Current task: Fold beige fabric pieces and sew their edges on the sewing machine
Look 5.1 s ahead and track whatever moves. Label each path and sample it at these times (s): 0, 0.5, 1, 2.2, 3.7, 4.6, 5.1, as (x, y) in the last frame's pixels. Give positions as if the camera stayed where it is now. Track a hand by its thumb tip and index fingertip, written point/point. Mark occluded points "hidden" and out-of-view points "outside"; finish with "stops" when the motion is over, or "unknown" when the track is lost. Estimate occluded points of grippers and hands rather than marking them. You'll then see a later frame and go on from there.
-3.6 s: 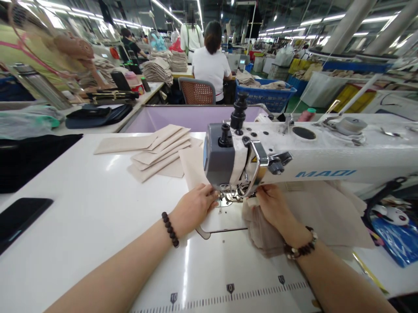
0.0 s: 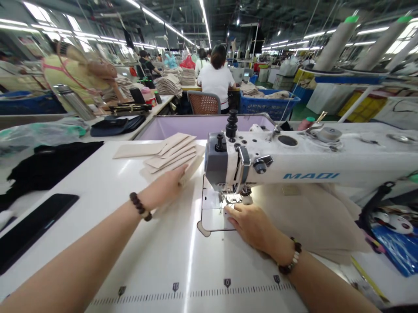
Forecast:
folded beige fabric piece: (191, 169) (204, 217) (208, 200) (206, 186) (184, 221) (186, 199) (187, 189)
left hand: (181, 184)/(193, 171) (208, 232)/(213, 220) (217, 212)/(219, 204) (219, 211)/(216, 214) (222, 234)/(218, 223) (216, 215)/(223, 209) (217, 205)/(222, 199)

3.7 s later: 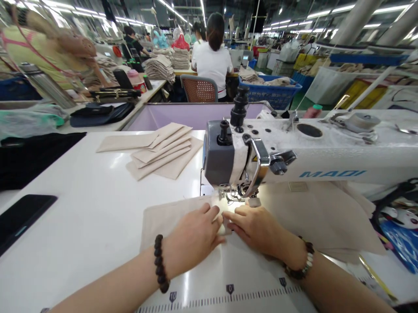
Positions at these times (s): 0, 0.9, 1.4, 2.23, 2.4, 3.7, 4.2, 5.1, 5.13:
folded beige fabric piece: (180, 226) (182, 199) (183, 188) (183, 167) stops
beige fabric piece with small label: hidden hidden hidden (304, 216) (306, 216) (286, 303) (189, 255) (193, 252) (193, 252)
left hand: (223, 235)/(218, 223) (216, 215)/(223, 207) (216, 204)/(222, 196) (208, 198)/(212, 192) (212, 207)/(218, 203) (248, 294)/(267, 297) (145, 281)/(164, 271) (146, 265)/(160, 249) (145, 265)/(159, 249)
right hand: (230, 223)/(228, 221) (231, 219)/(225, 212) (230, 218)/(224, 210) (292, 231)/(292, 232) (297, 230)/(293, 234) outside (255, 302)/(238, 263) (224, 254)/(219, 238) (224, 254)/(219, 238)

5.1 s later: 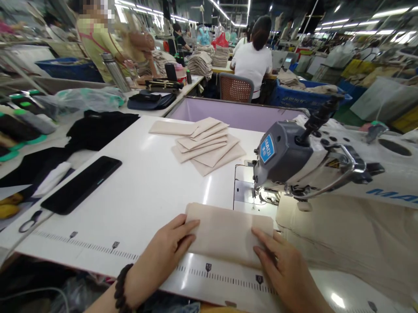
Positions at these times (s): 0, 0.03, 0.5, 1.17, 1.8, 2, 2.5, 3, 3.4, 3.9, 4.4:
beige fabric piece with small label: (229, 235) (228, 235) (228, 235) (228, 236) (224, 233) (223, 232) (224, 232) (227, 232) (224, 232) (224, 233) (243, 205)
left hand: (190, 232)/(200, 224) (190, 233)/(199, 224) (188, 233)/(197, 223) (188, 229)/(196, 224) (191, 227)/(195, 219) (192, 228)/(195, 219) (199, 228)/(194, 222) (217, 237)/(223, 227) (227, 246)/(221, 212) (210, 248)/(212, 228) (247, 206)/(249, 198)
right hand: (258, 245)/(251, 230) (258, 245)/(250, 230) (257, 245)/(251, 231) (256, 246)/(252, 229) (258, 240)/(250, 227) (258, 240)/(249, 227) (258, 239)/(259, 231) (244, 244)/(233, 235) (235, 249)/(225, 228) (233, 250)/(228, 225) (266, 224)/(255, 216)

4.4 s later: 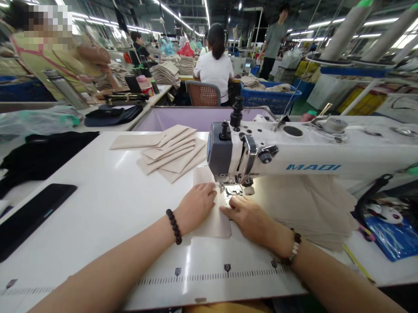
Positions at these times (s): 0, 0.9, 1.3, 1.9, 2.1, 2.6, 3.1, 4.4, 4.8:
beige fabric piece with small label: (210, 204) (214, 191) (214, 191) (215, 189) (214, 185) (210, 185) (209, 184) (207, 178) (206, 170)
left hand: (215, 204)/(216, 196) (218, 197)/(219, 191) (218, 195)/(220, 185) (217, 195)/(220, 185) (216, 194)/(221, 185) (222, 209)/(217, 212) (221, 206)/(217, 211) (218, 205)/(219, 210) (217, 196)/(219, 197)
right hand: (231, 216)/(221, 212) (232, 210)/(223, 205) (233, 209)/(223, 204) (233, 210)/(222, 204) (233, 210)/(222, 204) (236, 220)/(232, 224) (233, 220)/(226, 217) (227, 214)/(223, 204) (227, 211)/(224, 203)

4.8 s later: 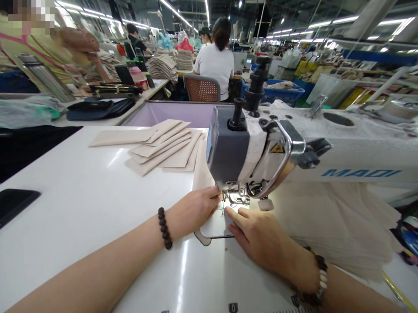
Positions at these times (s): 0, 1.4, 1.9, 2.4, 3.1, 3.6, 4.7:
beige fabric piece with small label: (204, 172) (173, 229) (176, 221) (180, 194) (179, 187) (178, 154) hidden
left hand: (218, 206)/(221, 206) (218, 240)/(215, 253) (219, 234)/(220, 243) (216, 209)/(223, 210) (204, 198)/(214, 194) (172, 149)/(181, 134) unknown
right hand: (231, 225)/(227, 214) (234, 241)/(234, 241) (233, 239)/(233, 237) (230, 225)/(227, 210) (230, 225)/(225, 210) (234, 220)/(224, 207) (234, 224)/(223, 208)

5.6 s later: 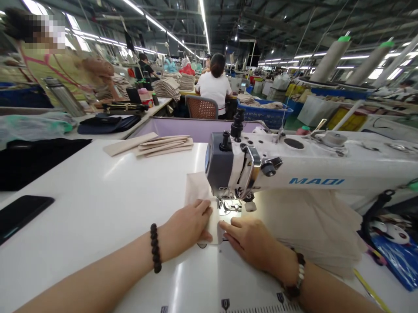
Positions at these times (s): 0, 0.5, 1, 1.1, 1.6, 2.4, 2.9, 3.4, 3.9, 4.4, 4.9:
beige fabric piece with small label: (201, 205) (206, 205) (206, 204) (205, 203) (205, 200) (203, 191) (204, 188) (200, 186) (178, 231) (179, 229) (181, 200)
left hand: (212, 237)/(211, 212) (218, 232)/(216, 208) (217, 228)/(216, 205) (217, 228)/(216, 205) (213, 230)/(210, 236) (214, 216)/(219, 214) (213, 213)/(218, 211) (216, 215)/(217, 213) (219, 248)/(213, 241) (218, 241)/(218, 248) (214, 217)/(220, 218)
right hand: (225, 233)/(224, 232) (225, 229)/(223, 229) (225, 226)/(223, 227) (226, 227)/(223, 226) (224, 234)/(225, 236) (226, 225)/(223, 220) (226, 224)/(222, 219) (226, 225)/(224, 223) (226, 231)/(226, 231) (225, 241)/(227, 242) (225, 227)/(220, 216)

